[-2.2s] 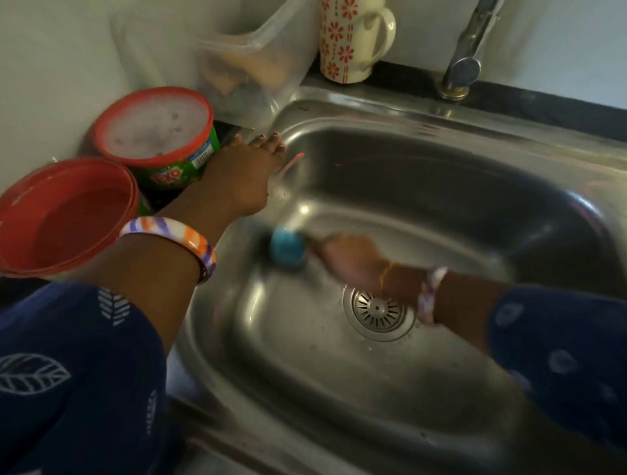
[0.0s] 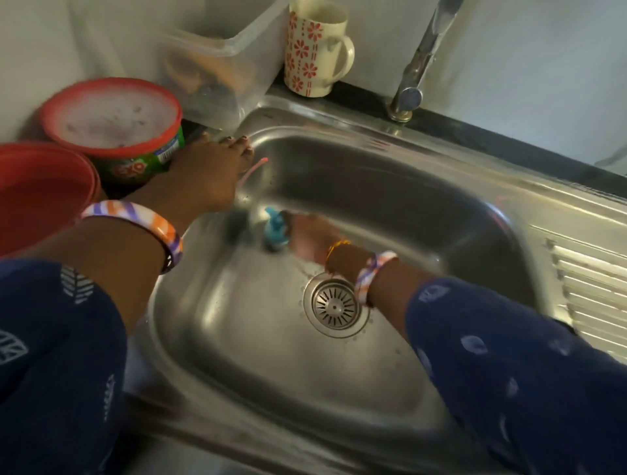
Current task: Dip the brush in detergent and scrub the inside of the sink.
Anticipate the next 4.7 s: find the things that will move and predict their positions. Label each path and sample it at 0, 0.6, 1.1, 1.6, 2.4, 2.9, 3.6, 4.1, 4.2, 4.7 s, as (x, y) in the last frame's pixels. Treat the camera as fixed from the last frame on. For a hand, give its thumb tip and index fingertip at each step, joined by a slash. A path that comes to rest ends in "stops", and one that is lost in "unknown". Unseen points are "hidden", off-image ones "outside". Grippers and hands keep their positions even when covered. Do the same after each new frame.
blue dish brush: (278, 229) (245, 301) (405, 262) (253, 355) (115, 42) (112, 73) (92, 68) (445, 152) (489, 220) (349, 190)
left hand: (234, 180)/(255, 135) (218, 175)/(233, 139) (212, 177)/(223, 151) (174, 218)/(194, 202) (92, 165)/(78, 124) (109, 172)/(95, 166) (108, 177)/(93, 167) (251, 189)/(253, 148) (239, 189)/(232, 154) (212, 182)/(233, 144)
right hand: (290, 237)/(289, 232) (270, 294)/(258, 285) (410, 272)/(415, 269) (265, 353)/(260, 352) (159, 68)/(103, 18) (140, 82)/(141, 85) (114, 71)/(120, 84) (486, 167)/(459, 136) (515, 214)/(478, 201) (389, 214)/(385, 206)

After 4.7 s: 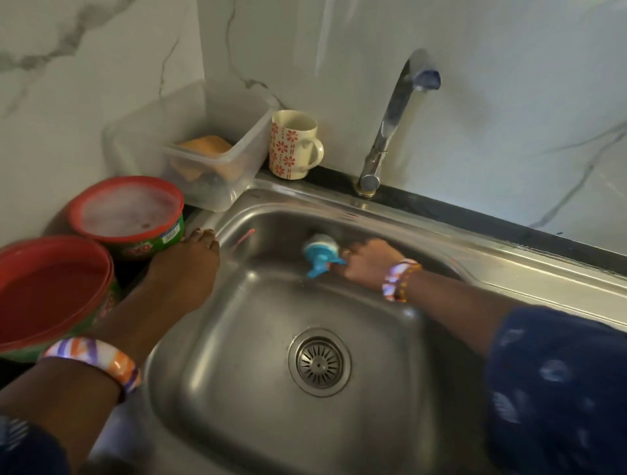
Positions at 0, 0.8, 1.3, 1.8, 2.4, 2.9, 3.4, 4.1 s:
blue dish brush: (325, 256) (388, 266) (320, 276) (267, 255) (282, 252) (276, 256) (328, 271) (291, 236)
right hand: (361, 276)/(357, 269) (409, 310)/(403, 275) (334, 290)/(323, 284) (298, 269)/(298, 263) (310, 268)/(303, 261) (286, 264)/(282, 257) (311, 275)/(311, 265) (298, 251)/(298, 235)

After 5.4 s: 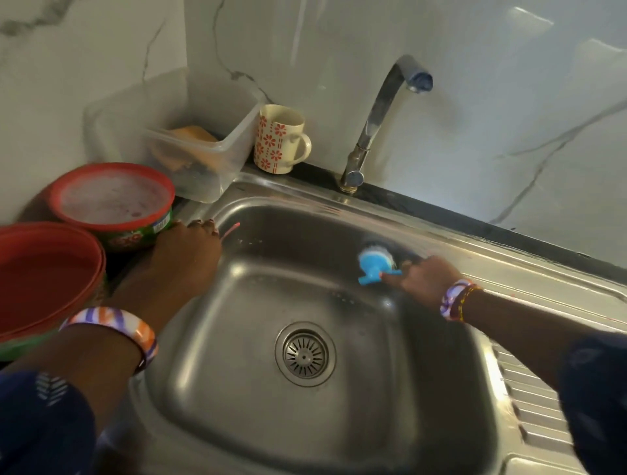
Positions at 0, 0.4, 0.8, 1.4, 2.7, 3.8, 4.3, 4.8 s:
blue dish brush: (379, 267) (377, 281) (357, 268) hidden (261, 260) (401, 282) (305, 277) (285, 273)
left hand: (207, 241)/(215, 218) (209, 243)/(222, 214) (206, 243)/(222, 213) (210, 239)/(223, 211) (212, 246)/(228, 208) (215, 237)/(234, 206) (214, 236)/(231, 201) (198, 250)/(216, 211)
right hand: (409, 297)/(393, 290) (384, 285)/(367, 271) (371, 276)/(353, 266) unknown

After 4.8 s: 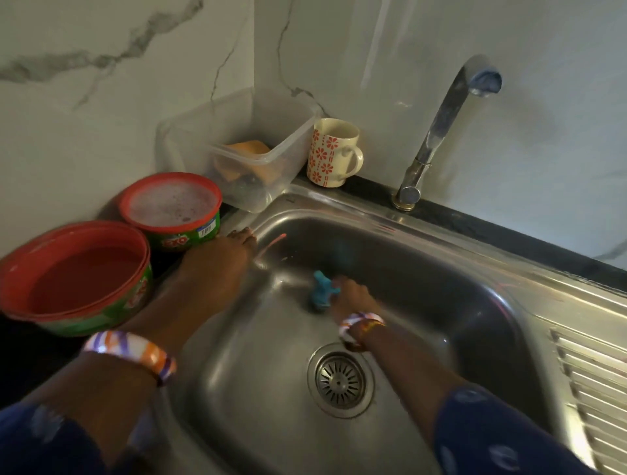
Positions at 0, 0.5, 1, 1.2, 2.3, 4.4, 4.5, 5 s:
blue dish brush: (324, 290) (272, 267) (172, 200) (156, 123) (320, 202) hidden hidden (522, 272)
left hand: (237, 258)/(259, 221) (163, 263)/(178, 236) (171, 252)/(159, 229) (170, 250)/(161, 225) (235, 282)/(243, 229) unknown
right hand: (325, 295)/(325, 286) (295, 273)/(286, 267) (190, 184)/(188, 179) (185, 122)/(173, 113) (309, 220)/(326, 203) unknown

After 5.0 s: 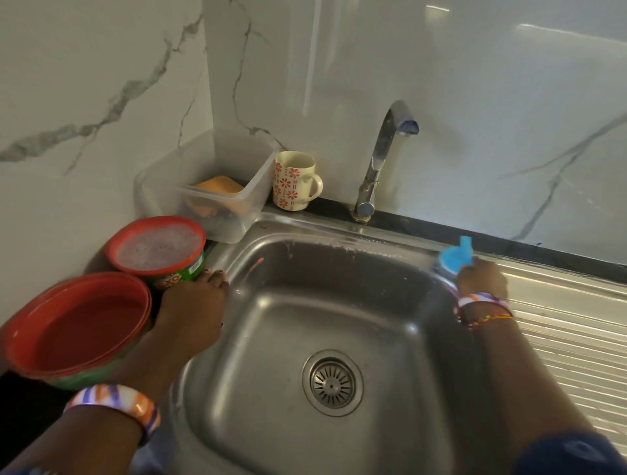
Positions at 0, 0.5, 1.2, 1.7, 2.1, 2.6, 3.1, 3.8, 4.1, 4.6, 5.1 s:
blue dish brush: (458, 259) (310, 228) (276, 225) (342, 237) (397, 246) (275, 222) (444, 253) (460, 258) (351, 261) (164, 233) (157, 217)
left hand: (230, 304)/(236, 262) (229, 306)/(232, 261) (231, 307)/(235, 261) (231, 304)/(237, 260) (232, 309)/(237, 261) (231, 305)/(236, 260) (230, 308)/(237, 267) (234, 313)/(237, 268) (236, 319)/(243, 286) (190, 288)/(167, 255) (189, 292)/(168, 255)
right hand: (454, 252)/(452, 248) (320, 239)/(318, 234) (303, 240)/(299, 237) (344, 250)/(344, 246) (411, 255)/(407, 256) (292, 229)/(289, 227) (452, 261)/(451, 264) (476, 265)/(472, 268) (366, 270)/(353, 269) (183, 230)/(178, 232) (180, 208)/(170, 207)

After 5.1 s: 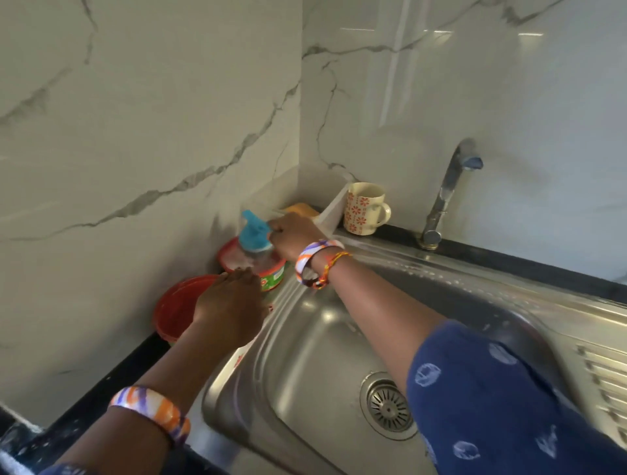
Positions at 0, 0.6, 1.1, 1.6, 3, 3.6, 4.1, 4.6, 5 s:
blue dish brush: (257, 233) (549, 317) (582, 438) (531, 388) (503, 342) (492, 350) (512, 406) outside (489, 414)
left hand: (274, 294)/(261, 263) (425, 440)/(407, 422) outside outside (401, 295)/(420, 261) (403, 281)/(407, 271) (397, 287)/(407, 268) (395, 291)/(414, 265) (392, 306)/(392, 276)
right hand: (274, 227)/(266, 226) (578, 325)/(555, 316) (609, 421)/(588, 408) (540, 391)/(530, 380) (500, 345)/(494, 335) (500, 347)/(496, 342) unknown

